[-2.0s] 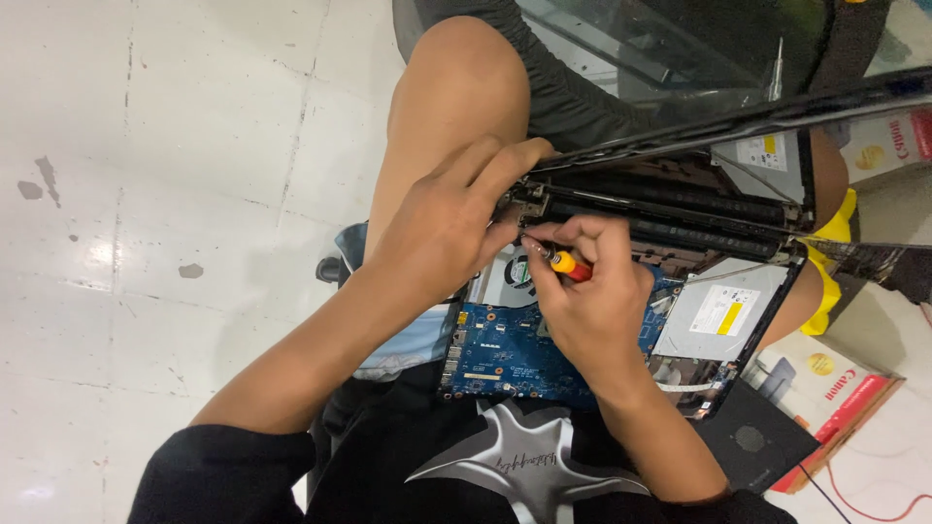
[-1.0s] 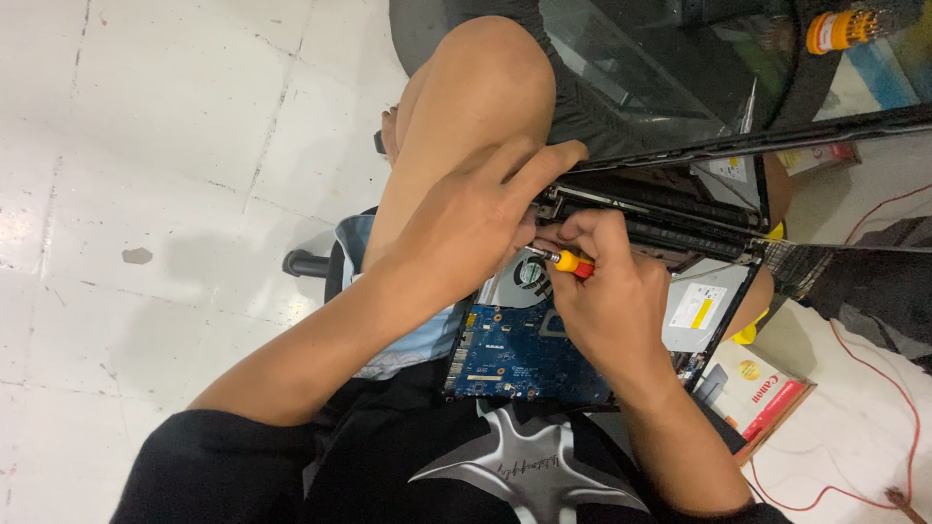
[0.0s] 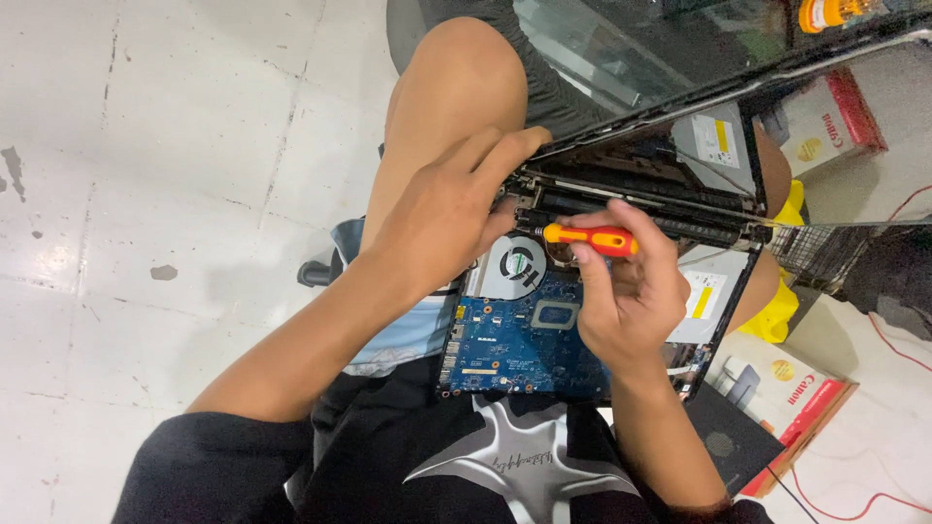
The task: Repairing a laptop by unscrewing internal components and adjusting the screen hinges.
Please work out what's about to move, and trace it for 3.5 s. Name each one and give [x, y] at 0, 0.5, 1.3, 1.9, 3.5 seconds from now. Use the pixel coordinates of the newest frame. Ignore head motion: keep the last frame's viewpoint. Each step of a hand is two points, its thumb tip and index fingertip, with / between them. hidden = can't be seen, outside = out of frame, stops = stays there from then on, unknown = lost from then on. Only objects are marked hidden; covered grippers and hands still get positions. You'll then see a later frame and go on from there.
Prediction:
red and yellow screwdriver: [582, 237] [579, 233] [541, 253] [552, 249] [788, 233]
right hand: [578, 250]/[617, 208] [572, 243]/[608, 203] [555, 271]/[557, 241] [565, 270]/[581, 247] [773, 237]/[798, 232]

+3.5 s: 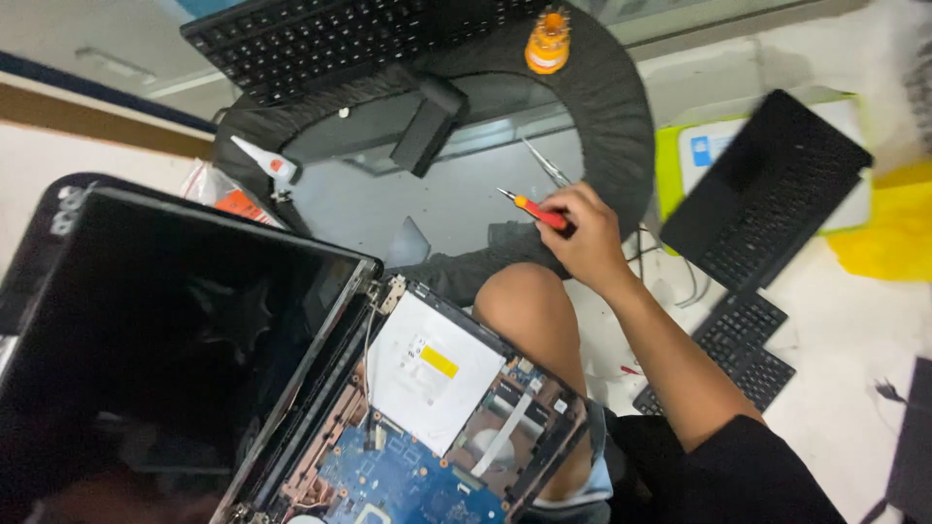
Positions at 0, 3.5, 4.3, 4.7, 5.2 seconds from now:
partly disassembled black laptop: hidden hidden [370, 438] [355, 391] [400, 346]
red and yellow screwdriver: [539, 213] [386, 112] [431, 151] hidden hidden
right hand: [536, 226]/[541, 205] [381, 111]/[379, 105] [417, 161]/[408, 151] [433, 179]/[426, 173] [515, 173]/[518, 124]

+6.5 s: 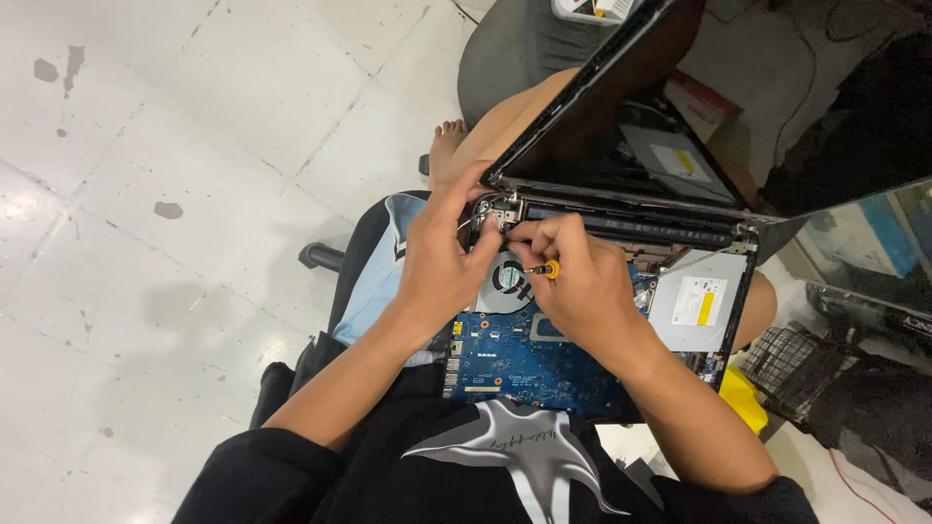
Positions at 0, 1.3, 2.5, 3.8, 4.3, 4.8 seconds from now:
red and yellow screwdriver: [548, 269] [561, 238] [602, 234] [584, 222] stops
right hand: [519, 241]/[539, 247] [538, 248]/[541, 205] [583, 245]/[627, 208] [562, 232]/[604, 199] [560, 230]/[600, 196] [553, 231]/[595, 198]

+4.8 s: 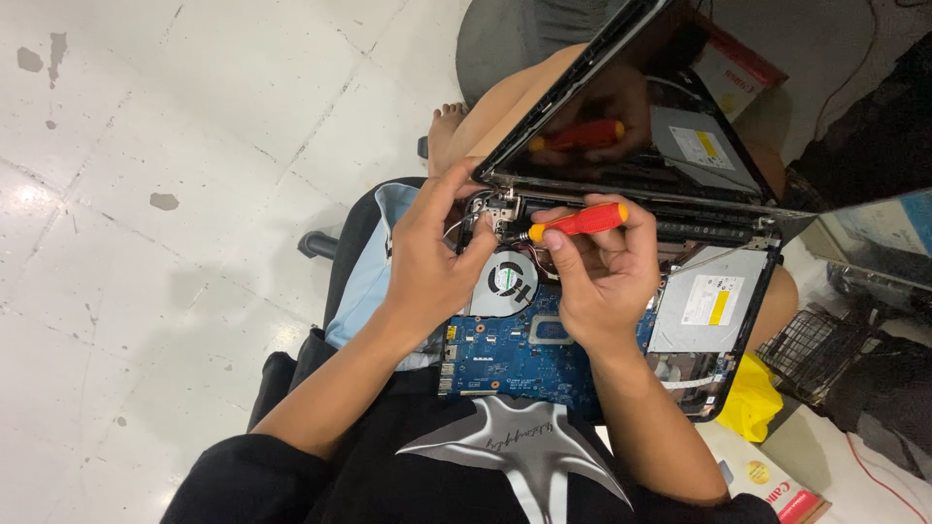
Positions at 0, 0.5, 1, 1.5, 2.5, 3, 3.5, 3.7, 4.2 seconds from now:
red and yellow screwdriver: [574, 224] [554, 250] [529, 258] [535, 252] [527, 258] [541, 264] [518, 273] [523, 267] [522, 282]
right hand: [548, 235]/[591, 201] [528, 250]/[581, 219] [526, 268]/[545, 250] [535, 259]/[562, 245] [534, 269]/[537, 257] [543, 272]/[567, 264] [528, 296]/[528, 290] [532, 279]/[545, 271] [528, 299]/[522, 281]

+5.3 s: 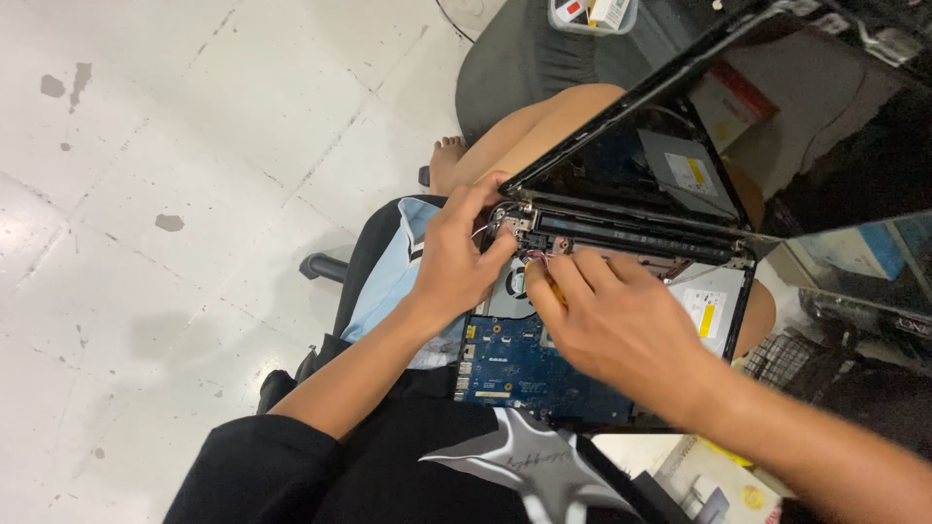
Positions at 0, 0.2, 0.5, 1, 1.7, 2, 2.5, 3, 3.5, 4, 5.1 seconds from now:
partly disassembled black laptop: [615, 269] [605, 270] [601, 273] [597, 273] [607, 272] [607, 270] [581, 270] [528, 256] [530, 267] [593, 280] [640, 321]
red and yellow screwdriver: [550, 284] [530, 258] [538, 264] [525, 257] [836, 348] [838, 354] [818, 397] [828, 383] [808, 183] [784, 163] [803, 356]
left hand: [508, 224]/[505, 173] [507, 222]/[505, 169] [510, 224]/[510, 169] [507, 222]/[507, 169] [479, 236]/[462, 179] [496, 239]/[479, 182] [506, 250]/[502, 187] [468, 234]/[459, 199] [477, 233]/[479, 205] [562, 253]/[569, 211] [648, 276]/[601, 205]
right hand: [551, 279]/[547, 269] [544, 273]/[558, 270] [544, 268]/[558, 263] [547, 270]/[555, 267] [823, 343]/[850, 325] [835, 354]/[869, 340] [812, 383]/[843, 382] [822, 367]/[838, 362] [803, 188]/[803, 182] [782, 170]/[781, 170] [781, 342]/[800, 335]

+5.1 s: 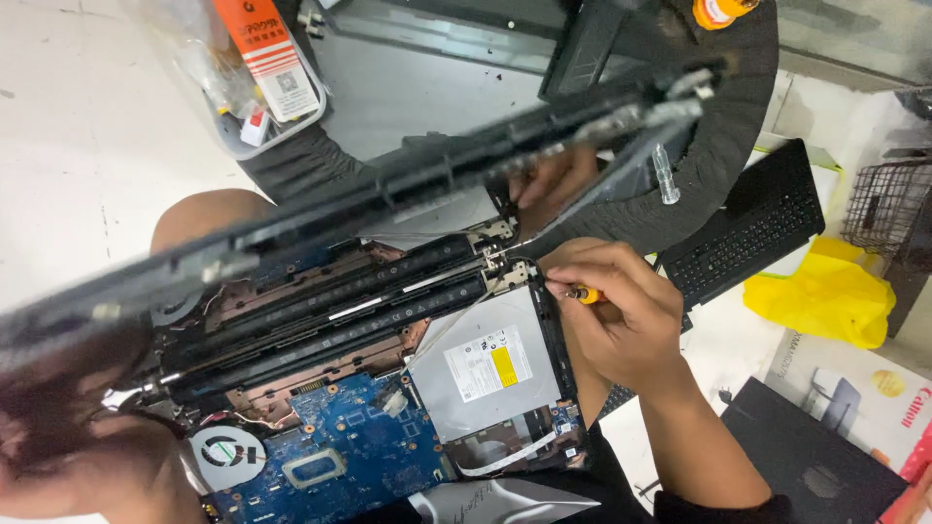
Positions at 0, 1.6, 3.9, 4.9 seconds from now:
partly disassembled black laptop: [357, 357] [342, 359] [325, 386] [361, 349]
red and yellow screwdriver: [585, 294] [544, 257] [584, 112] [603, 298]
left hand: outside/[51, 345] [44, 408]/[124, 340] outside/[25, 443] [19, 433]/[52, 386]
right hand: [551, 287]/[552, 271] [549, 276]/[522, 239] [574, 125]/[603, 99] [599, 309]/[639, 288]

